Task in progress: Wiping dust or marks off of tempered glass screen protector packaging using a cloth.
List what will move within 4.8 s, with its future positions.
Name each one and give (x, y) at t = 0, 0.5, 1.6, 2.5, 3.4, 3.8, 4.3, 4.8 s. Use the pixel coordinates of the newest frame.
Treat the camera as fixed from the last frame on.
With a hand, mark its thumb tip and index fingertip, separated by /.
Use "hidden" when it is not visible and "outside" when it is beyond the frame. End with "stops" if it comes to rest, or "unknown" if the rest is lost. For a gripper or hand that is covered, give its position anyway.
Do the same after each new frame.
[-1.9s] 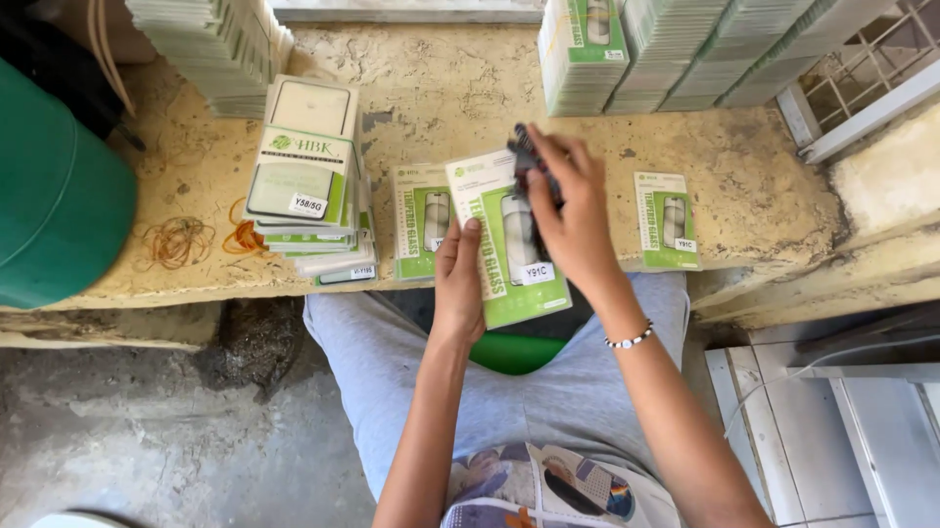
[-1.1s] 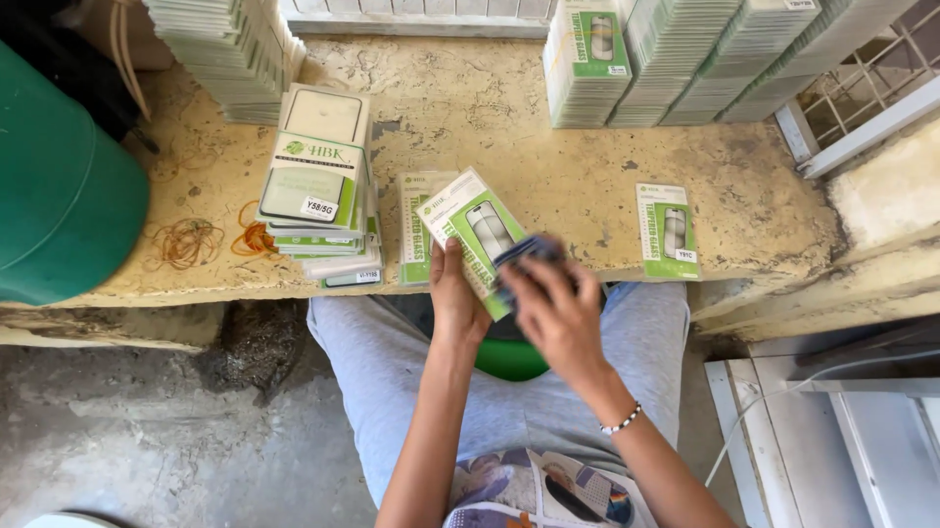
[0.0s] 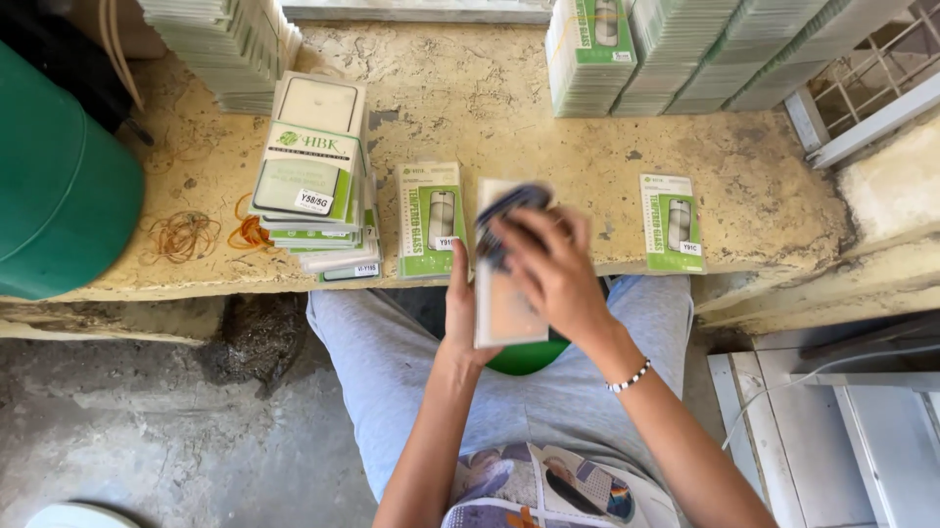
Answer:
dark striped cloth: (511, 217) (514, 193) (565, 222) (566, 228) (558, 236) (557, 239) (528, 251) (497, 283)
green and white screen protector package: (511, 264) (519, 284) (497, 257) (506, 248) (511, 251) (516, 254) (510, 258) (497, 250)
left hand: (451, 237)/(509, 244) (481, 252)/(515, 259) (508, 269)/(527, 228) (510, 256)/(530, 216) (517, 262)/(532, 224) (527, 268)/(539, 236) (510, 275)/(529, 229) (437, 215)/(511, 222)
right hand: (505, 261)/(491, 227) (501, 233)/(488, 195) (577, 257)/(540, 216) (569, 254)/(537, 212) (559, 258)/(524, 216) (562, 263)/(532, 222) (549, 269)/(509, 232) (485, 327)/(463, 286)

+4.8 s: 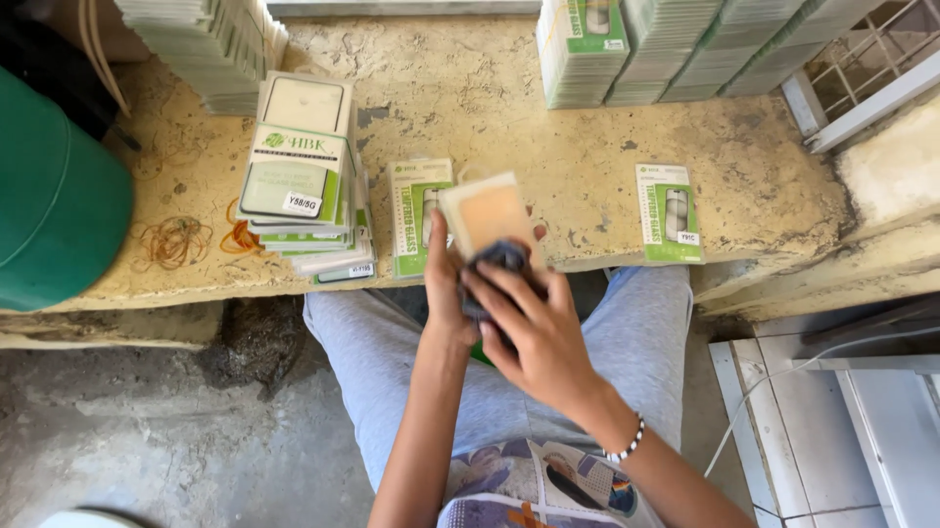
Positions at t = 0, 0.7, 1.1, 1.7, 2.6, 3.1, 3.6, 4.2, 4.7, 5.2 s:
dark striped cloth: (493, 276) (746, 237) (711, 222) (660, 215) (476, 261) (624, 292) (553, 332) (581, 286) (591, 278) (722, 339)
green and white screen protector package: (493, 242) (696, 189) (671, 207) stops
green and white screen protector package: (420, 214) (420, 214) (420, 214) (420, 214) (435, 212) (554, 223) (571, 245) (550, 241) (552, 252) (714, 323)
left hand: (431, 208)/(507, 213) (649, 222)/(663, 162) (636, 222)/(648, 176) (550, 189)/(552, 166) (420, 229)/(396, 208) (545, 229)/(539, 202) (539, 223)/(582, 207) (511, 212)/(570, 192) (517, 219)/(587, 211) (683, 258)/(767, 296)
right hand: (482, 320)/(458, 279) (729, 225)/(748, 195) (704, 226)/(708, 204) (636, 189)/(646, 179) (455, 227)/(458, 232) (618, 245)/(605, 245) (558, 332)/(557, 287) (572, 313)/(583, 268) (571, 303)/(576, 258) (703, 365)/(712, 319)

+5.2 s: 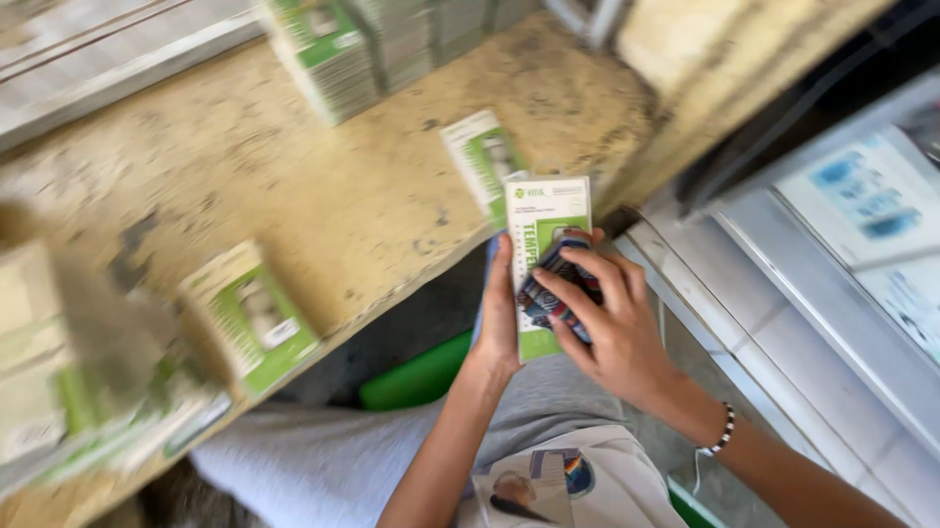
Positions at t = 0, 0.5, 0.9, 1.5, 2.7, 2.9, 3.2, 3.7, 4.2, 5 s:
dark striped cloth: (555, 286) (842, 356) (869, 335) (879, 327) (716, 271) (556, 322) (485, 241) (331, 314) (321, 277) (320, 299)
green and white screen protector package: (552, 267) (797, 335) (813, 327) (803, 318) (675, 295) (577, 257) (491, 285) (411, 304) (384, 328) (394, 345)
left hand: (492, 228)/(577, 223) (777, 261)/(852, 314) (809, 290)/(867, 329) (793, 273)/(838, 293) (640, 245)/(689, 260) (532, 222)/(596, 220) (434, 267)/(486, 246) (346, 307)/(367, 265) (312, 328)/(371, 293) (333, 346)/(376, 317)
right hand: (555, 315)/(536, 276) (818, 377)/(822, 336) (846, 363)/(861, 319) (865, 348)/(876, 314) (706, 301)/(718, 252) (567, 346)/(545, 297) (487, 270)/(474, 217) (350, 333)/(305, 296) (348, 287)/(307, 251) (335, 316)/(297, 280)

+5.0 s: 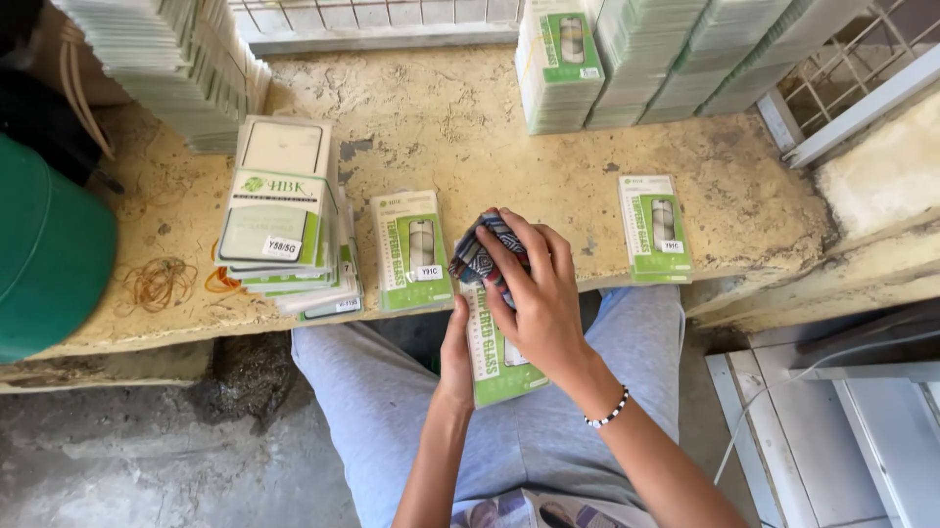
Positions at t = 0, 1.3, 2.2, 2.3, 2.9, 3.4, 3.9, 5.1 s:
dark striped cloth: (485, 251) (546, 272) (463, 288) (465, 266) (521, 278) (484, 229) (500, 241) (489, 383)
green and white screen protector package: (502, 323) (504, 312) (497, 321) (499, 321) (476, 294) (492, 300) (489, 303) (478, 300)
left hand: (457, 296)/(498, 292) (444, 284)/(505, 282) (411, 285)/(491, 272) (410, 288)/(490, 273) (418, 253)/(481, 238) (442, 263)/(490, 259) (430, 272)/(485, 264) (435, 277)/(482, 240)
right hand: (487, 270)/(478, 226) (537, 268)/(542, 223) (467, 307)/(456, 282) (468, 289)/(457, 264) (512, 296)/(499, 264) (483, 248)/(473, 210) (494, 267)/(489, 229) (490, 375)/(474, 370)

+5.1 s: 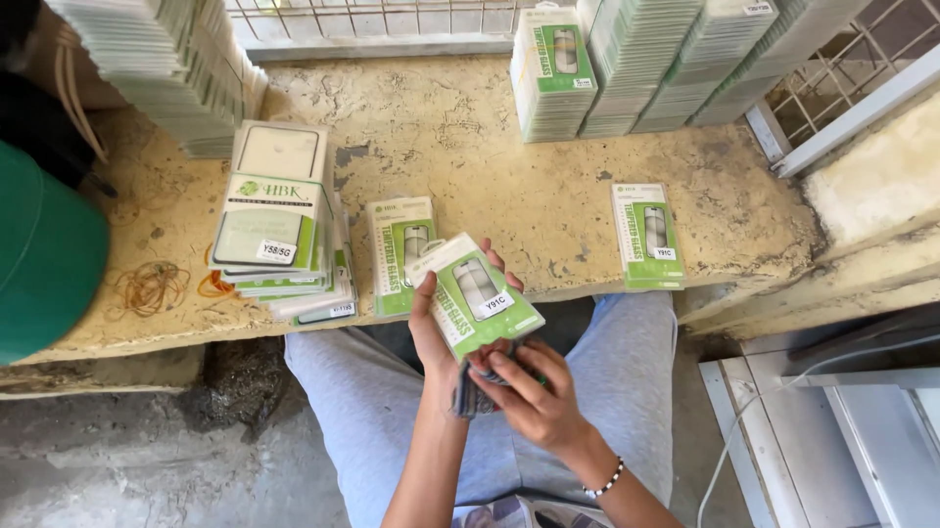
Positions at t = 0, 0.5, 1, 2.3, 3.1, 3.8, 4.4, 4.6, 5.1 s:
dark striped cloth: (485, 381) (535, 366) (523, 338) (544, 319) (501, 372) (513, 367) (537, 314) (502, 354) (550, 305)
green and white screen protector package: (474, 298) (463, 302) (481, 323) (487, 308) (482, 313) (492, 318) (486, 324) (482, 318) (489, 324)
left hand: (431, 276)/(478, 239) (449, 291)/(455, 282) (475, 304)/(461, 259) (486, 373)/(513, 269) (502, 333)/(504, 259) (507, 331)/(516, 262) (488, 329)/(513, 267) (477, 329)/(509, 260) (492, 329)/(519, 269)
right hand: (486, 374)/(470, 367) (536, 380)/(513, 348) (530, 358)/(507, 317) (532, 344)/(520, 293) (497, 405)/(476, 351) (506, 391)/(486, 343) (533, 334)/(512, 292) (504, 367)/(487, 325) (537, 315)/(520, 279)

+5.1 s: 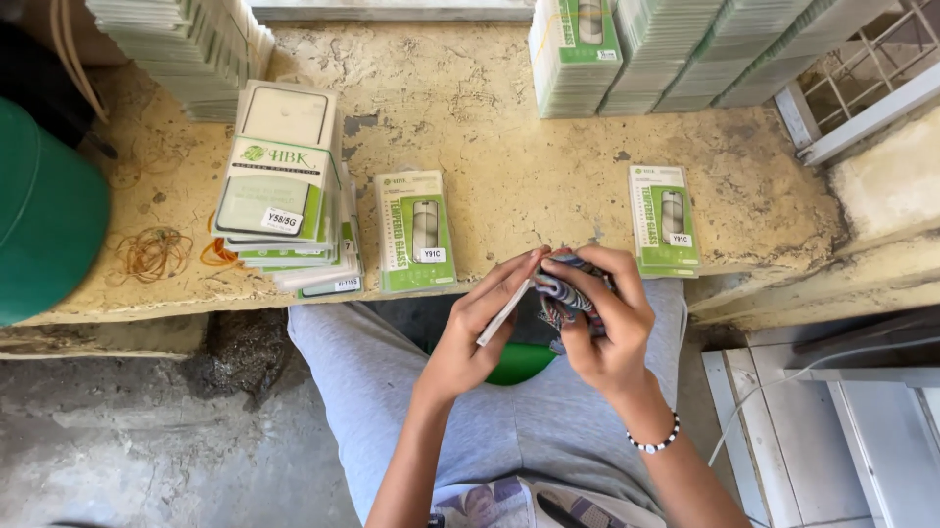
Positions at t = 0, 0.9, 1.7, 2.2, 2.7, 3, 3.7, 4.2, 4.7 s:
dark striped cloth: (570, 293) (560, 364) (509, 249) (516, 303) (505, 304) (516, 398) (501, 336) (584, 291) (565, 230)
green and white screen protector package: (505, 309) (456, 311) (490, 300) (468, 295) (493, 292) (474, 313) (512, 312) (540, 312) (534, 287)
left hand: (507, 314)/(540, 255) (420, 267)/(447, 219) (414, 238)/(471, 200) (404, 235)/(455, 198) (470, 268)/(471, 214) (403, 240)/(456, 236) (473, 277)/(506, 241) (528, 281)/(500, 241) (510, 283)/(518, 249)
right hand: (556, 303)/(540, 265) (555, 364)/(520, 355) (500, 271)/(489, 233) (513, 321)/(507, 283) (486, 324)/(491, 282) (517, 402)/(505, 369) (496, 348)/(489, 309) (554, 297)/(558, 269) (550, 249)/(566, 198)

